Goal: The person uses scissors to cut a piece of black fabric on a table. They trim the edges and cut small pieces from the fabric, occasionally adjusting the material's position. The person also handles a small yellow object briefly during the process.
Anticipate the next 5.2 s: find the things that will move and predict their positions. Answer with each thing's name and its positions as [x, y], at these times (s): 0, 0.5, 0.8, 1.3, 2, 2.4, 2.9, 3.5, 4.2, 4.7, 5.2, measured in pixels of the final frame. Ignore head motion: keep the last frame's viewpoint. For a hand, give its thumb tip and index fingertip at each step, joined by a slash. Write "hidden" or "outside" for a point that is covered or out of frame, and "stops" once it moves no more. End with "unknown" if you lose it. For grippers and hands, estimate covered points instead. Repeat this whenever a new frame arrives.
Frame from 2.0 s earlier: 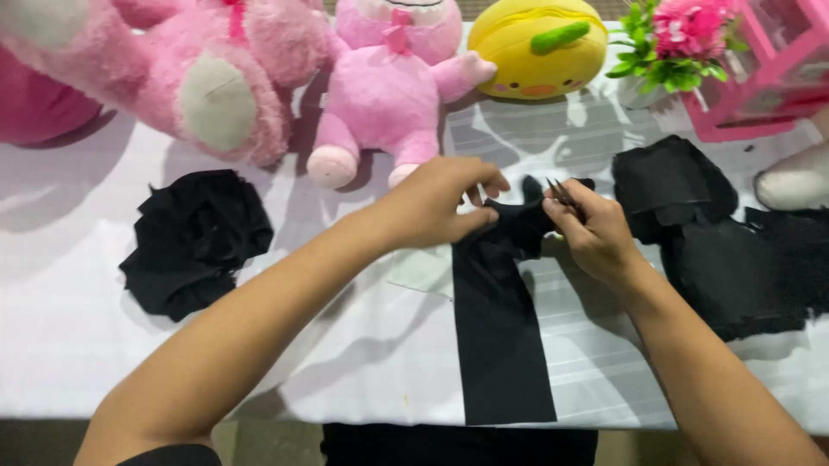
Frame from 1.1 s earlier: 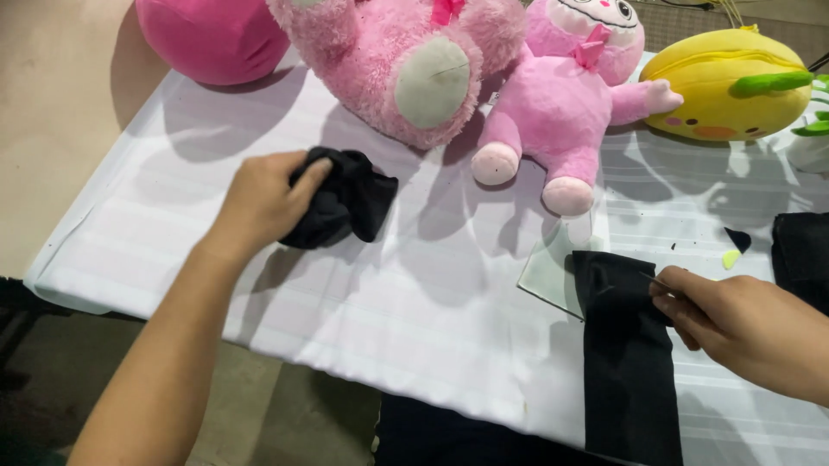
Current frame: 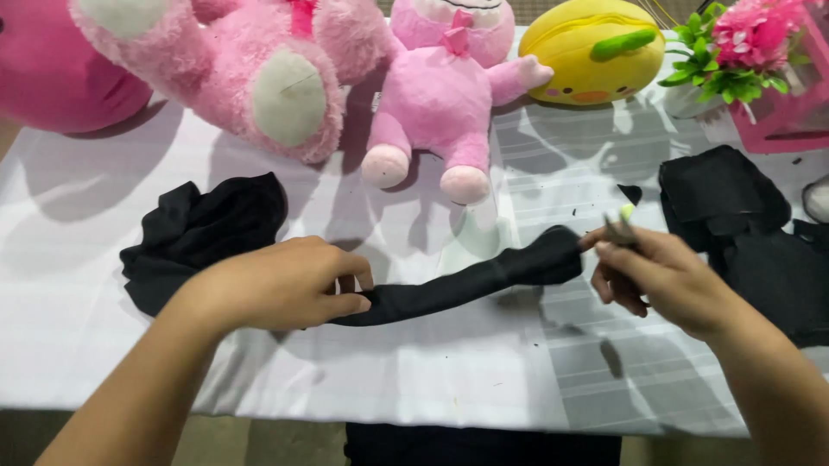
long black fabric strip: [434, 295] [431, 310] [447, 303] [445, 286] [441, 290] [449, 289] stops
small thread snip scissors: [620, 234] [713, 259] [778, 278] [640, 308] [621, 243] [617, 200] [595, 214] [582, 230] [581, 237] stops
left hand: [366, 304]/[361, 304] [532, 244]/[508, 235] [543, 240]/[536, 236] [545, 227]/[552, 224] [539, 219]/[560, 219] [545, 221]/[568, 200] [545, 210]/[561, 207] [548, 210]/[562, 188] [556, 224]/[570, 192] stops
right hand: [605, 248]/[583, 251] [679, 251]/[655, 246] [742, 263]/[713, 245] [635, 319]/[593, 312] [618, 250]/[599, 254] [599, 201]/[580, 204] [599, 195]/[567, 211] [574, 214]/[556, 223] [568, 215]/[552, 229] stops

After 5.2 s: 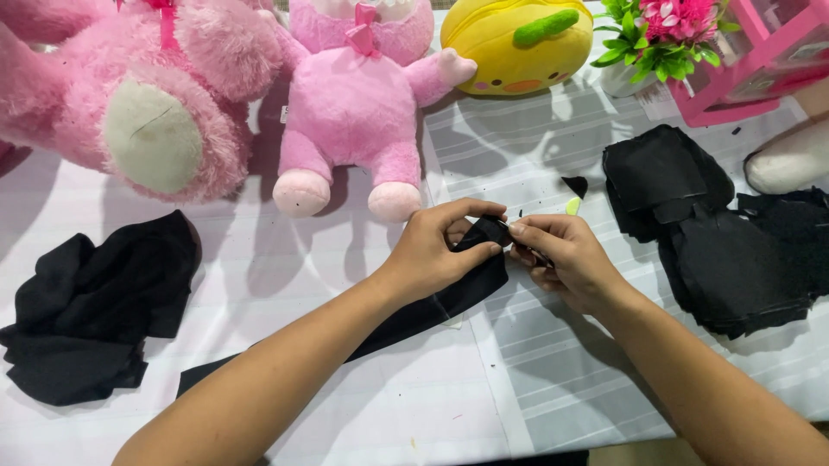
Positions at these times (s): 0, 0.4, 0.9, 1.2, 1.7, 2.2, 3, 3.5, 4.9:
small thread snip scissors: [528, 247] [529, 246] [531, 248] [531, 248] [532, 252] [528, 255] [528, 255] [527, 255] [544, 219]
right hand: [511, 225]/[501, 242] [512, 225]/[503, 243] [517, 227]/[499, 248] [515, 223]/[508, 254] [511, 227]/[510, 256] [511, 228]/[503, 255] [510, 229]/[506, 256] [509, 229]/[506, 259] [517, 227]/[510, 233]

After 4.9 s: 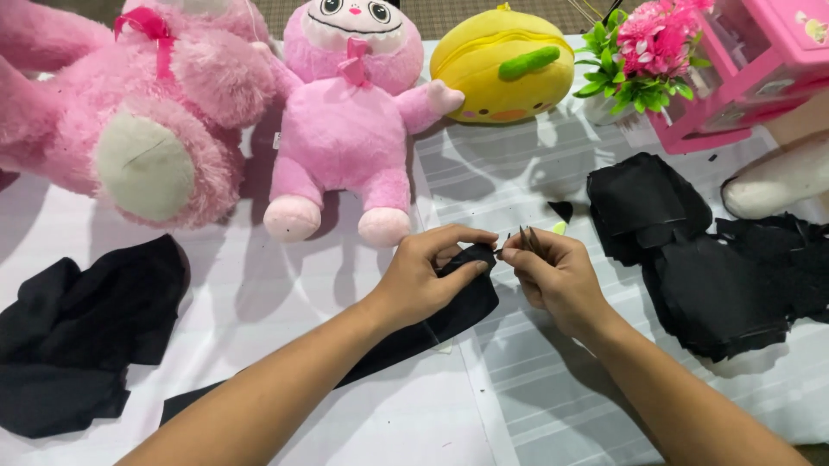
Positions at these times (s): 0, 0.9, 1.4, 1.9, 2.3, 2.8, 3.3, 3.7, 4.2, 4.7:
small thread snip scissors: [531, 243] [527, 245] [532, 261] [524, 274] stops
left hand: [484, 260]/[497, 231] [479, 259]/[490, 252] [479, 258]/[491, 242] [484, 257]/[493, 236] [486, 263]/[496, 240] [485, 266]/[495, 238] stops
right hand: [505, 251]/[499, 257] [507, 253]/[500, 264] [531, 237]/[500, 255] [516, 253]/[503, 281] [508, 256]/[498, 285] stops

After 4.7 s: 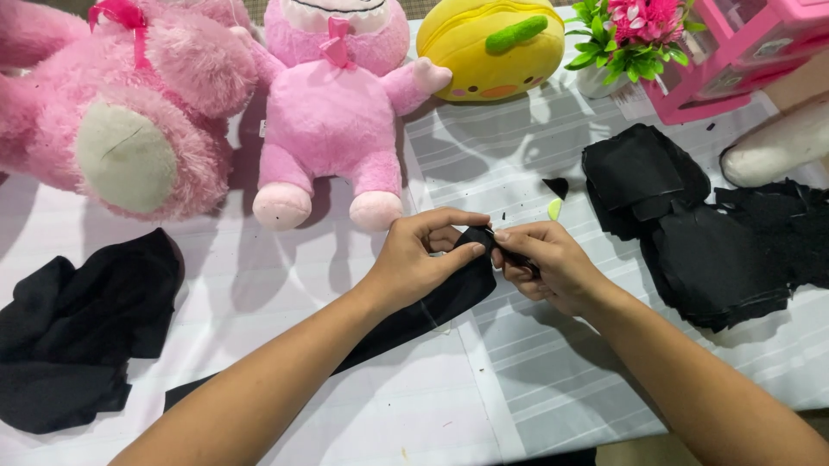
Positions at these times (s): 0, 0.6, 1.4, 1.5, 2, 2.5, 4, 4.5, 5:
long black fabric strip: [386, 334] [386, 334] [388, 334] [387, 333] [390, 336] [364, 335] [356, 313] stops
small thread snip scissors: [516, 258] [516, 256] [528, 220] [527, 222] [535, 211] [538, 213] [508, 330] [541, 331] [582, 343]
left hand: [476, 249]/[482, 216] [479, 249]/[487, 214] [482, 249]/[489, 215] [478, 250]/[488, 217] [488, 257]/[498, 210] [489, 286]/[503, 250] outside unknown
right hand: [498, 232]/[497, 264] [497, 235]/[496, 264] [505, 217]/[499, 242] [495, 234]/[495, 240] [512, 215]/[504, 227] [516, 215]/[510, 222] [512, 333]/[463, 318] [526, 333]/[496, 321] [570, 348]/[540, 334]

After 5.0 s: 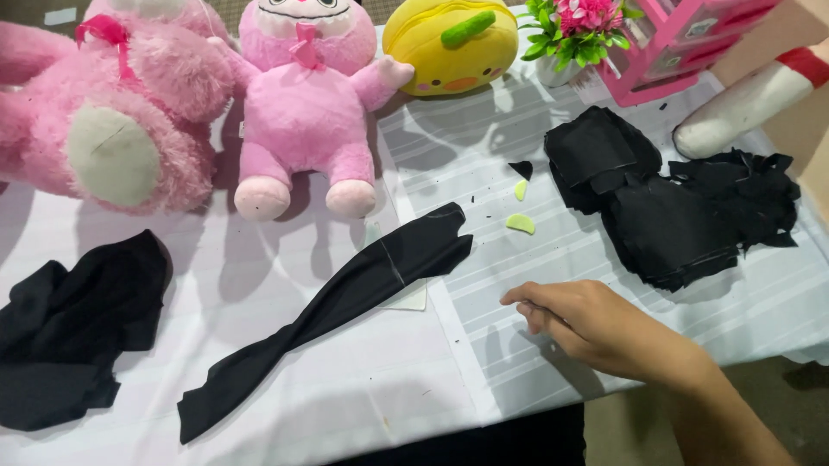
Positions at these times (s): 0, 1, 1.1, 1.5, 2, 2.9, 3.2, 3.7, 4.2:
long black fabric strip: [337, 300] [344, 272] [382, 304] [378, 307] [377, 305] [372, 308] stops
small thread snip scissors: [547, 312] [509, 184] [500, 200] [499, 214] [504, 210] [500, 214] [501, 216] [495, 221] [504, 222]
right hand: [535, 318]/[509, 309] [487, 178]/[477, 185] [474, 194]/[469, 205] [473, 222]/[467, 222] [476, 209]/[472, 217] [475, 214]/[469, 214] [475, 214]/[471, 215] [487, 204]/[470, 219] [482, 226]/[477, 234]

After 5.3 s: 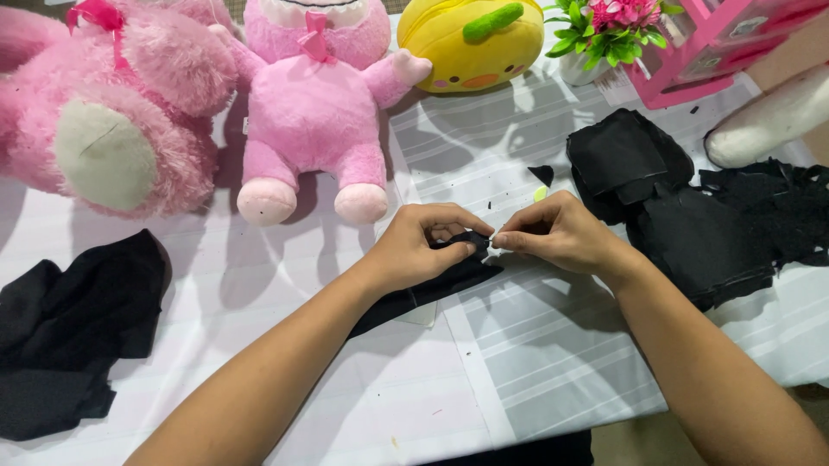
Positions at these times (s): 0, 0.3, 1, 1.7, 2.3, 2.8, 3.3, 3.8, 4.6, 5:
long black fabric strip: [377, 313] [377, 314] [378, 315] [380, 314] [382, 312] [389, 316] [404, 320] [395, 321] [348, 271] [342, 278]
small thread snip scissors: [528, 229] [529, 229] [521, 224] [532, 211] [520, 219] [527, 216] [513, 225] [546, 190] [538, 218] [540, 207]
left hand: [467, 248]/[487, 230] [469, 248]/[488, 230] [467, 239]/[483, 213] [466, 235]/[478, 209] [474, 240]/[484, 208] [479, 247]/[470, 167] [490, 252]/[488, 163] [439, 270]/[434, 200] [300, 278]/[288, 254] [484, 307]/[473, 289]
right hand: [494, 243]/[493, 248] [494, 241]/[492, 249] [494, 230]/[487, 230] [506, 212]/[498, 214] [490, 222]/[486, 229] [493, 223]/[493, 230] [484, 241]/[490, 255] [515, 183]/[513, 200] [510, 236]/[515, 243] [513, 226]/[508, 238]

